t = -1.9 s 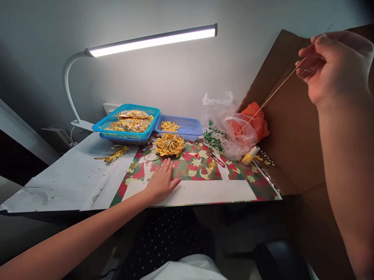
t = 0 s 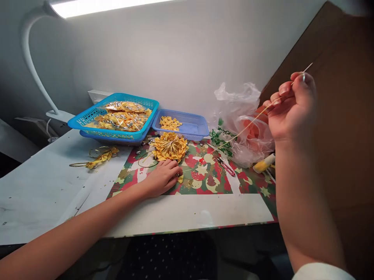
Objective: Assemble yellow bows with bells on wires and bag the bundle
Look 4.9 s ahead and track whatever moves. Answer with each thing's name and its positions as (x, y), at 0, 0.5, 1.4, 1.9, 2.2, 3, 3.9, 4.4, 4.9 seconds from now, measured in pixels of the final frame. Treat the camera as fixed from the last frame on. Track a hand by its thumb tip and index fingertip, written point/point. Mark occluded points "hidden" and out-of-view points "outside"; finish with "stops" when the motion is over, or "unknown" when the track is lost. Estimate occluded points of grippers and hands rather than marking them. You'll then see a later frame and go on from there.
yellow ribbon bow with silver bell: (180, 179) (179, 178) (177, 173) (187, 163) (184, 164) (178, 166) (181, 170) stops
needle with yellow thread: (248, 125) (224, 143) (186, 172) (195, 167) (193, 166) (182, 170) (182, 172) stops
left hand: (178, 176)/(181, 177) (176, 177)/(173, 178) (178, 167)/(174, 168) (175, 167)/(170, 166) (176, 167)/(175, 165) (179, 167)/(175, 169) (179, 173)/(177, 176) (179, 173)/(177, 177) (177, 175)/(177, 179)

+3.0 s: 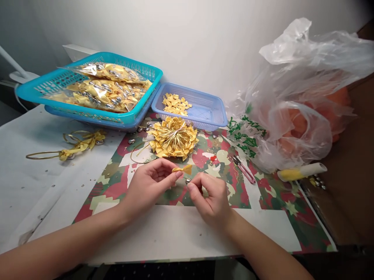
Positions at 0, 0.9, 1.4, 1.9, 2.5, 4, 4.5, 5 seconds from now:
yellow ribbon bow with silver bell: (183, 171) (186, 177) (186, 178) (186, 180) (186, 178) (191, 180) (203, 166) (190, 160)
needle with yellow thread: (188, 180) (188, 181) (187, 181) (185, 183) (184, 184) (230, 165) hidden hidden
left hand: (184, 173)/(178, 174) (183, 181)/(180, 185) (183, 182)/(180, 186) (181, 183)/(179, 190) (176, 181)/(177, 186) (183, 178)/(181, 182) (192, 170)/(190, 174) (186, 161)/(183, 161)
right hand: (191, 185)/(193, 198) (190, 182)/(196, 198) (190, 182)/(197, 198) (188, 181)/(191, 195) (181, 194)/(189, 176) (275, 121)/(259, 128) unknown

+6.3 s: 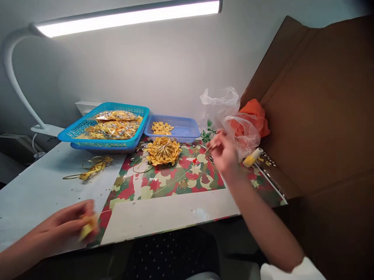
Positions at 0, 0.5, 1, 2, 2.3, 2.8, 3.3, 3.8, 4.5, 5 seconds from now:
yellow ribbon bow with silver bell: hidden hidden (116, 185) (160, 222) (174, 220) (184, 214) (189, 211) (185, 210) stops
needle with yellow thread: (175, 176) (161, 189) (180, 169) (182, 170) (184, 164) (188, 160) (188, 167) stops
gold cord loop: (142, 167) (142, 167) (142, 167) (142, 167) (142, 167) (142, 167) (142, 167) (143, 168) (149, 169) (177, 173)
right hand: (219, 130)/(221, 132) (176, 170)/(176, 172) (216, 139)/(219, 140) (204, 120)/(205, 121) (193, 115)/(192, 117) (190, 112)/(191, 113) (184, 119)/(185, 121) (181, 139)/(177, 138) (157, 171)/(156, 164) (186, 167)/(188, 174)

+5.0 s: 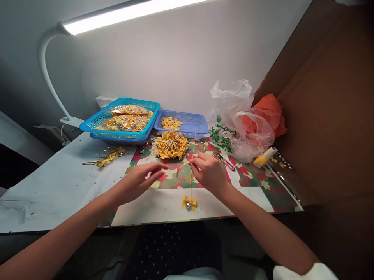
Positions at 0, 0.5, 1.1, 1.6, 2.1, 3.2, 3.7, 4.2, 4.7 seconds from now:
gold cord loop: (183, 166) (186, 157) (186, 154) (185, 155) (182, 161) stops
left hand: (165, 174)/(169, 172) (182, 167)/(180, 171) (182, 154)/(183, 163) (177, 157)/(178, 165) (181, 157)/(184, 158) (186, 157)/(181, 161) (186, 158)/(183, 161) (184, 158)/(185, 160) (182, 156)/(184, 156)
right hand: (192, 161)/(193, 168) (192, 155)/(189, 158) (189, 155)/(189, 157) (192, 157)/(190, 159) (184, 163)/(185, 164) stops

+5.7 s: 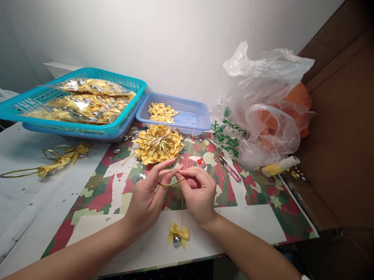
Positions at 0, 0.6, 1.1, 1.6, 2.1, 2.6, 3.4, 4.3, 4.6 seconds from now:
yellow ribbon bow with silver bell: (178, 235) (178, 235) (178, 235) (178, 235) (178, 235) (178, 235) (178, 235) (178, 235) (180, 244)
gold cord loop: (172, 179) (181, 181) (173, 179) (174, 179) (175, 178) (176, 178) (175, 180) (193, 227) (190, 279)
left hand: (172, 176)/(175, 162) (176, 178)/(177, 175) (172, 174)/(173, 176) (173, 173)/(174, 177) (174, 173)/(175, 175) (174, 174)/(175, 176) (174, 175)/(176, 177) (171, 222)/(176, 223) (180, 233)/(178, 233)
right hand: (178, 175)/(176, 175) (181, 172)/(180, 177) (176, 176)/(181, 173) (179, 175)/(176, 178) (180, 174)/(176, 176) (180, 173)/(176, 175) (179, 176)/(177, 178) (194, 216)/(194, 224) (189, 263)/(187, 275)

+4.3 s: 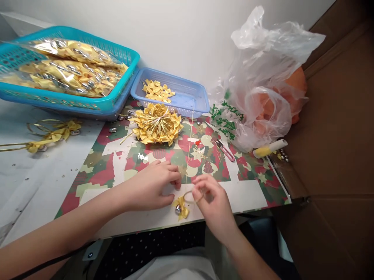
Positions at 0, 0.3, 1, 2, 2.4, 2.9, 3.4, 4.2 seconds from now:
yellow ribbon bow with silver bell: (181, 207) (182, 210) (183, 168) stops
gold cord loop: (193, 196) (191, 233) (187, 182) (186, 176) (187, 176) (188, 178) (186, 176) (185, 175)
left hand: (173, 194)/(177, 194) (181, 202)/(179, 202) (181, 163)/(179, 160) (189, 174)/(185, 174) (183, 171)/(184, 173) (182, 173)/(182, 172) (187, 173)/(186, 174) (189, 172)/(186, 175)
right hand: (194, 188)/(194, 194) (191, 223)/(188, 231) (188, 174)/(185, 176) stops

